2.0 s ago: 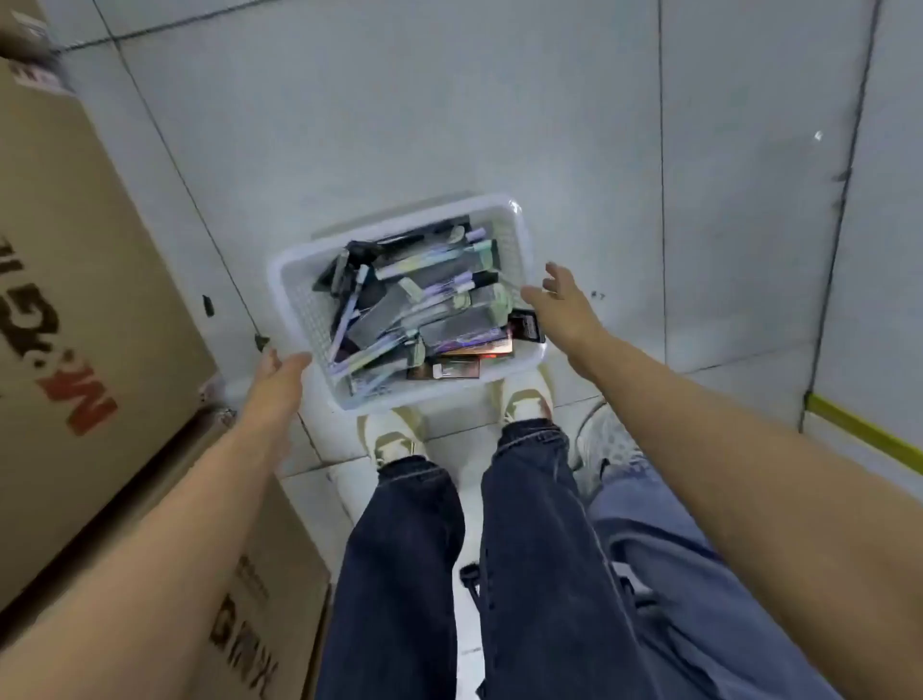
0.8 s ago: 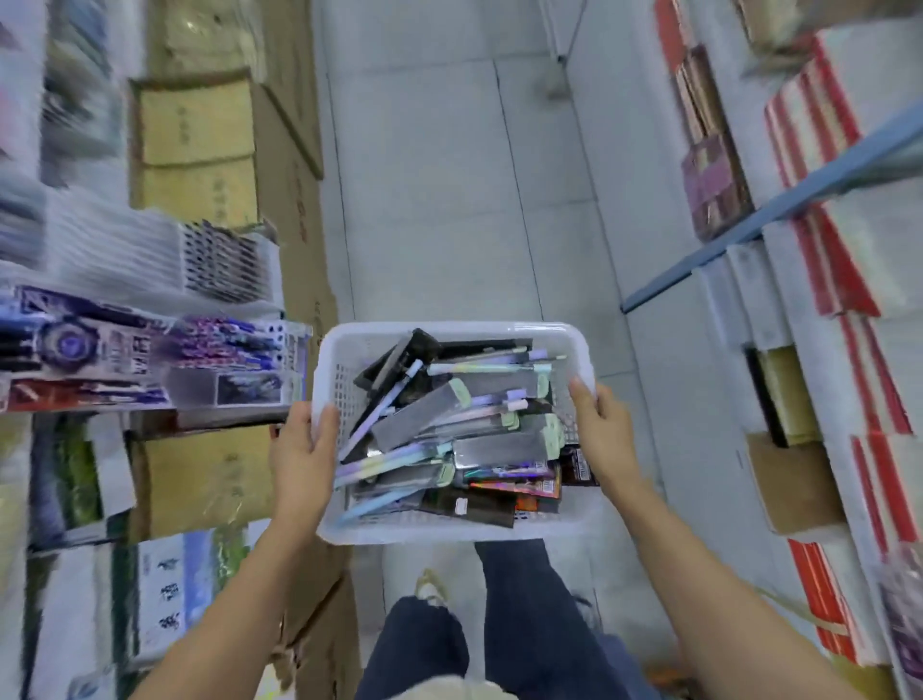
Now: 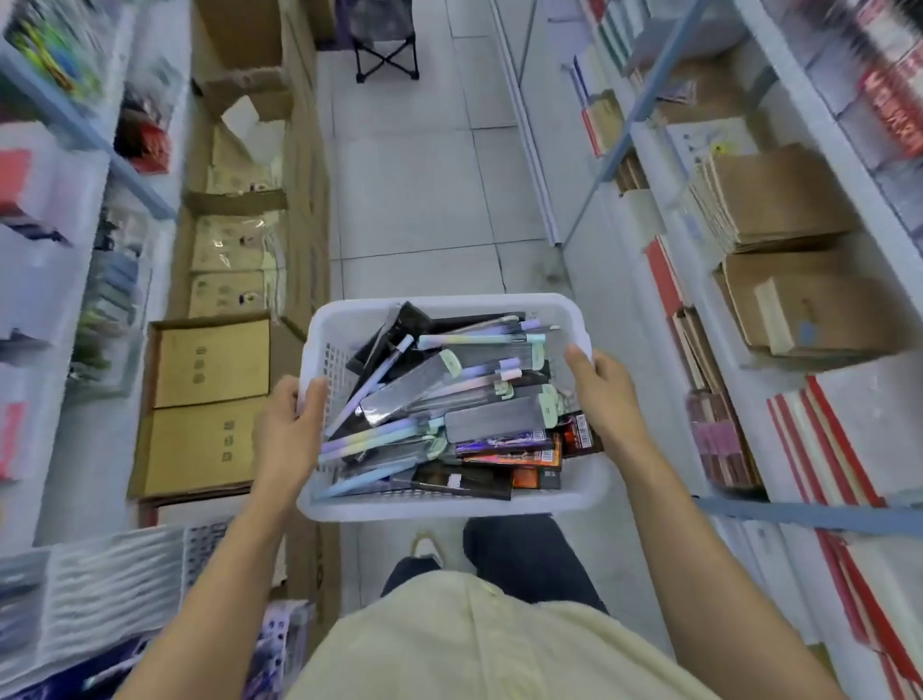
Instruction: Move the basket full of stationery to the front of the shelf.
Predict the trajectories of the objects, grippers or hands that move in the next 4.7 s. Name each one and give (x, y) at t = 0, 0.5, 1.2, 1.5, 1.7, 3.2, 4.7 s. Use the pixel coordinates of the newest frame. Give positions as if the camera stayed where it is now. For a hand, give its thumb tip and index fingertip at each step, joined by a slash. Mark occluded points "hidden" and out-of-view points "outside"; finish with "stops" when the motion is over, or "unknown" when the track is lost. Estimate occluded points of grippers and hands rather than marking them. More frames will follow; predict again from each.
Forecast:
white plastic basket: (451, 407) (434, 134) outside outside outside outside outside
left hand: (318, 375)/(317, 398) (326, 97)/(326, 129) outside outside outside outside outside
right hand: (571, 348)/(582, 379) (524, 72)/(525, 111) outside outside outside outside outside

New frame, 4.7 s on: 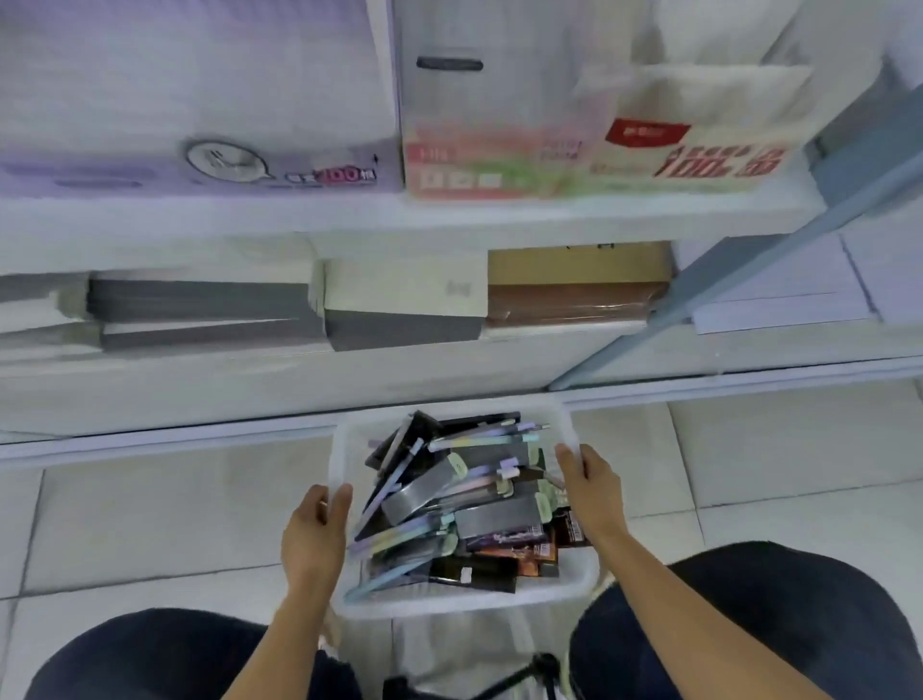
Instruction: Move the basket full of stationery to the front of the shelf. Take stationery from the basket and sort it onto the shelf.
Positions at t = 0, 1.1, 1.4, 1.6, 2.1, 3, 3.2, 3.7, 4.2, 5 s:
white plastic basket: (460, 505) (455, 480) stops
grey lead case with green cap: (424, 488) (444, 459) (446, 469) (443, 447) (464, 452) (490, 420) (527, 373) outside outside outside
grey lead case with green cap: (502, 514) (481, 491) (493, 478) (503, 467) (508, 463) (510, 455) (554, 453) outside outside outside
left hand: (344, 485)/(334, 520) (441, 480)/(432, 450) (433, 482)/(433, 476) (440, 464)/(441, 457) (486, 476)/(470, 470) (512, 463)/(514, 436) (550, 436)/(529, 387) (532, 179)/outside (583, 162)/(659, 53) (580, 185)/(686, 37)
right hand: (560, 446)/(568, 477) (490, 486)/(500, 469) (507, 477)/(510, 476) (515, 449)/(514, 452) (506, 453)/(506, 444) (515, 421)/(502, 406) (562, 408)/(546, 374) outside outside outside

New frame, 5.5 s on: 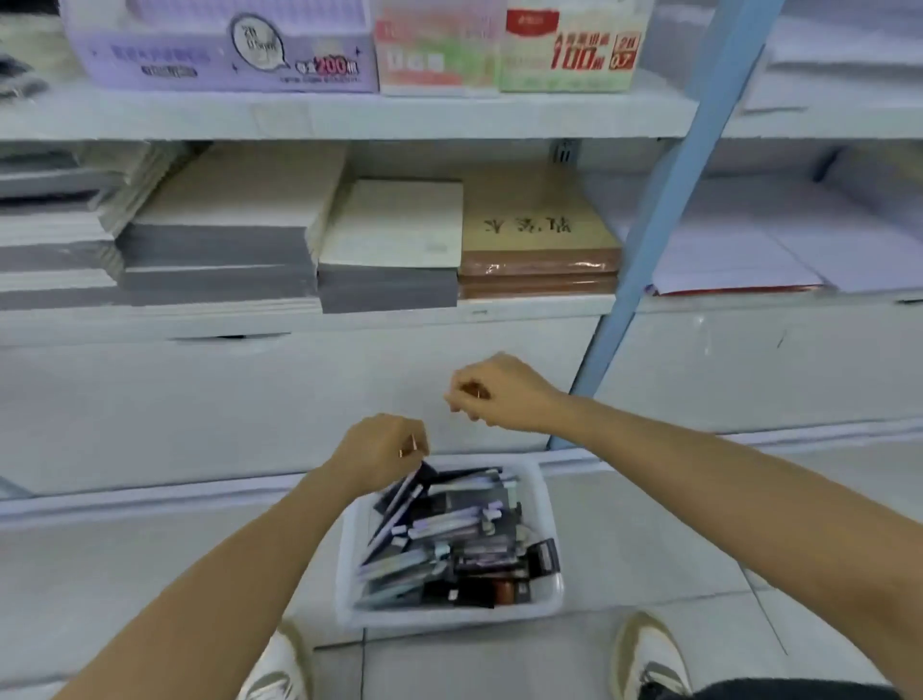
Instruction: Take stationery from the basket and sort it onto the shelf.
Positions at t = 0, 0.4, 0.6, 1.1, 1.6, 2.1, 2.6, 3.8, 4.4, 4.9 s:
grey lead case with green cap: hidden hidden (429, 565) (424, 486) (424, 473) (407, 487) hidden outside outside outside
black lead box with orange label: hidden hidden hidden (486, 521) (459, 465) (458, 452) (447, 445) (256, 18) outside outside
black lead box with purple label: hidden (481, 564) (484, 567) (482, 516) (452, 457) (420, 463) (406, 447) outside outside outside
left hand: (420, 447)/(426, 447) (429, 586)/(428, 555) (428, 570)/(431, 555) (440, 485)/(437, 484) (451, 466)/(451, 456) (417, 452)/(424, 449) (433, 432)/(428, 413) outside outside outside
right hand: (453, 389)/(463, 408) (491, 582)/(483, 542) (497, 575)/(487, 546) (489, 498)/(479, 498) (474, 452)/(461, 447) (466, 444)/(450, 455) (440, 411)/(436, 386) outside outside outside

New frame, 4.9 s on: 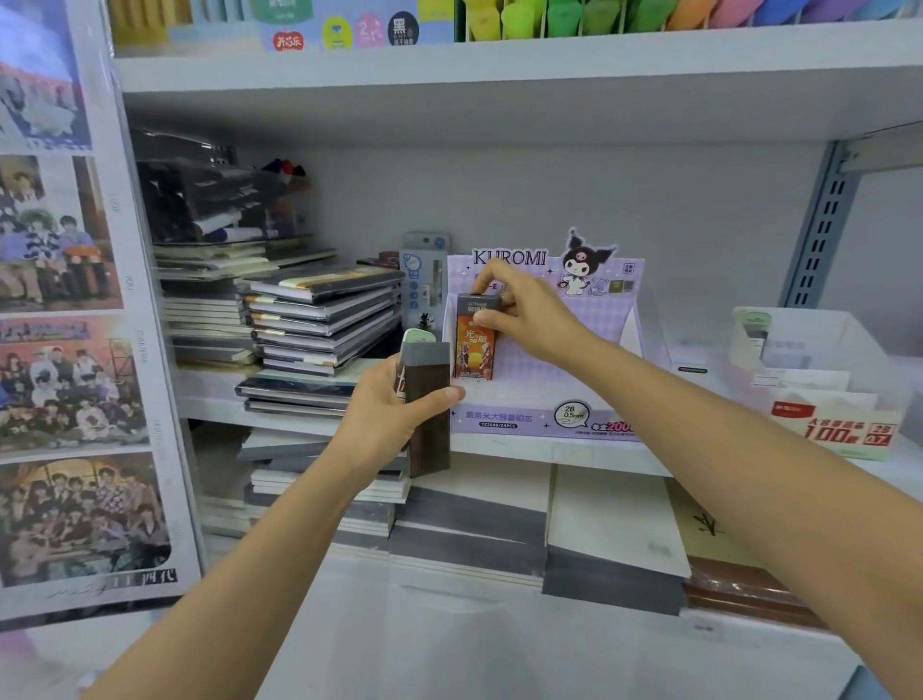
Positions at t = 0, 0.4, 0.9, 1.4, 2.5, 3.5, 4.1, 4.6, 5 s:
grey lead case with green cap: (411, 361) (418, 365) (455, 405) (451, 395) (406, 408) (462, 396) (889, 297) (777, 329) (753, 343)
black lead box with purple label: (427, 408) (445, 408) (503, 363) (521, 369) (481, 335) stops
left hand: (460, 389)/(449, 364) (477, 393)/(457, 361) (503, 376)/(513, 389) (521, 387)/(508, 384) (424, 413)/(437, 384) (484, 404)/(471, 389) (789, 457)/(817, 371) (769, 462)/(777, 375) (775, 453)/(776, 377)
right hand: (476, 316)/(479, 303) (483, 309)/(475, 298) (544, 314)/(529, 297) (545, 318)/(545, 301) (500, 306)/(492, 293) (496, 299)/(491, 271) outside/(915, 253) (779, 300)/(762, 299) (765, 318)/(755, 309)

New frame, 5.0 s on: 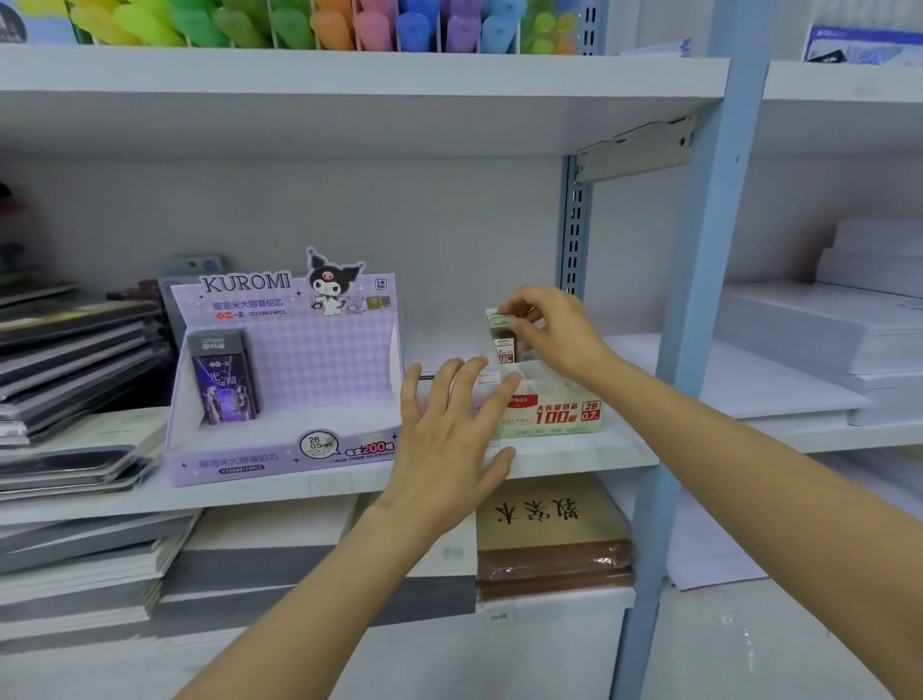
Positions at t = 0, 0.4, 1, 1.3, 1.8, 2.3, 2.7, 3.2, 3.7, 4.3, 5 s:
grey lead case with green cap: hidden hidden hidden hidden outside outside outside (513, 554) (568, 430) (530, 323) (552, 319)
teal pastel lead tube: hidden hidden hidden hidden outside outside outside (468, 546) (469, 387) (462, 340) (471, 348)
pink and purple pastel lead tubes: hidden hidden outside outside outside outside outside (450, 538) (453, 374) (447, 326) (458, 335)
left hand: (511, 445)/(508, 374) (473, 535)/(479, 504) outside outside outside outside outside (457, 564)/(480, 565) (455, 405)/(479, 410) (452, 353)/(472, 371) (461, 361)/(482, 379)
right hand: (508, 318)/(502, 311) (510, 419)/(495, 420) outside outside outside outside outside (523, 488)/(514, 491) (564, 367)/(565, 382) (532, 293)/(525, 286) (550, 287)/(545, 287)

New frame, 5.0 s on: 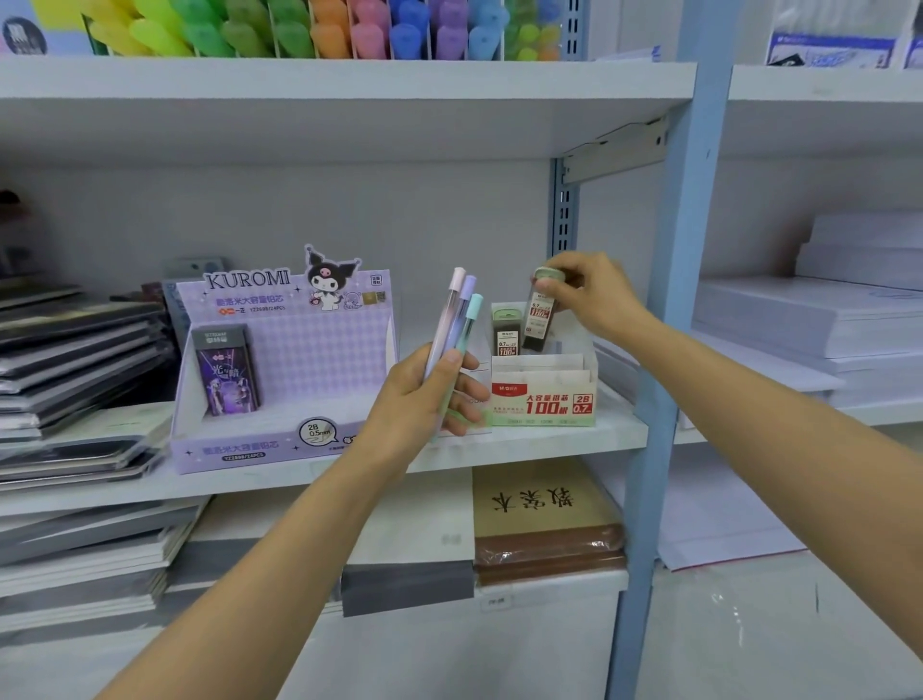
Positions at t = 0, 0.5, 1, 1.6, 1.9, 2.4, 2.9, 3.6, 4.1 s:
grey lead case with green cap: (541, 309) (532, 325) (526, 339) (526, 339) (526, 339) (526, 339) (526, 339) (526, 339) hidden
teal pastel lead tube: (464, 336) (469, 337) (470, 342) (473, 357) (474, 314) (463, 337) (458, 325) (422, 313) (418, 326)
pink and purple pastel lead tubes: (451, 323) (455, 324) (456, 331) (436, 341) (398, 340) (390, 341) (387, 331) (367, 322) (373, 318)
left hand: (455, 348)/(476, 365) (457, 348)/(480, 366) (461, 354)/(484, 370) (444, 361)/(474, 383) (404, 360)/(435, 379) (393, 357)/(420, 360) (388, 346)/(414, 351) (374, 338)/(402, 341) (377, 335)/(403, 339)
right hand: (539, 280)/(534, 281) (526, 304)/(518, 295) (527, 280)/(517, 274) (508, 287)/(504, 293) (509, 269)/(503, 269) (468, 295)/(478, 301) (454, 286)/(451, 276) (438, 266)/(425, 259) (428, 279)/(413, 277)

